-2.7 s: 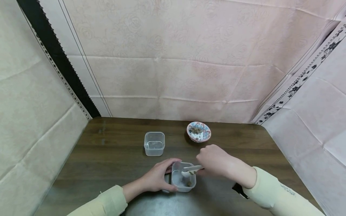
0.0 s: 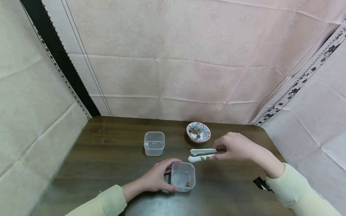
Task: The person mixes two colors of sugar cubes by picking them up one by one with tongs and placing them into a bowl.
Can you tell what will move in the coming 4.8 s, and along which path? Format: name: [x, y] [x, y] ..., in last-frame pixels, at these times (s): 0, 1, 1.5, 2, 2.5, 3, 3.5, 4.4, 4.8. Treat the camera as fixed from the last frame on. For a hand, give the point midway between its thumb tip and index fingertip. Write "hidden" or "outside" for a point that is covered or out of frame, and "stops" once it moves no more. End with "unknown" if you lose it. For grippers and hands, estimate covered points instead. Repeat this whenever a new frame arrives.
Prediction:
white tongs with leaf pattern: [204, 155] [194, 177] [191, 177] [190, 178] [189, 177] [188, 171] [188, 172] stops
right hand: [214, 157] [204, 175] [199, 173] [194, 173] [193, 172] [195, 166] [194, 167] [195, 171] [195, 172]

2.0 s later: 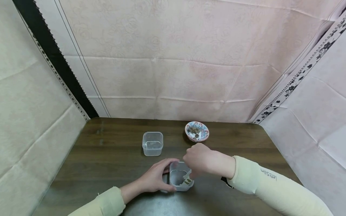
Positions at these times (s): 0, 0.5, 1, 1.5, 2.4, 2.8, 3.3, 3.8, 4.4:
white tongs with leaf pattern: [188, 177] [187, 176] [186, 170] [187, 172] [186, 173] [186, 174] [186, 173] [192, 162] [203, 142]
small brown sugar cube: hidden hidden hidden hidden hidden hidden [180, 176] [182, 164] [191, 142]
right hand: [192, 172] [191, 171] [193, 165] [193, 167] [194, 170] [193, 171] [194, 171] [202, 162] [213, 145]

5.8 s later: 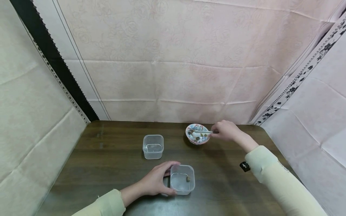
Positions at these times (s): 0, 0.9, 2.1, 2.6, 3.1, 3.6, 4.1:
white tongs with leaf pattern: [204, 133] [202, 149] [189, 176] [188, 177] [194, 167] [203, 149] [207, 135]
small brown sugar cube: [188, 179] [188, 179] hidden [185, 178] [184, 170] [193, 149] [197, 134]
right hand: [211, 136] [212, 152] [194, 172] [194, 171] [206, 168] [214, 152] [216, 139]

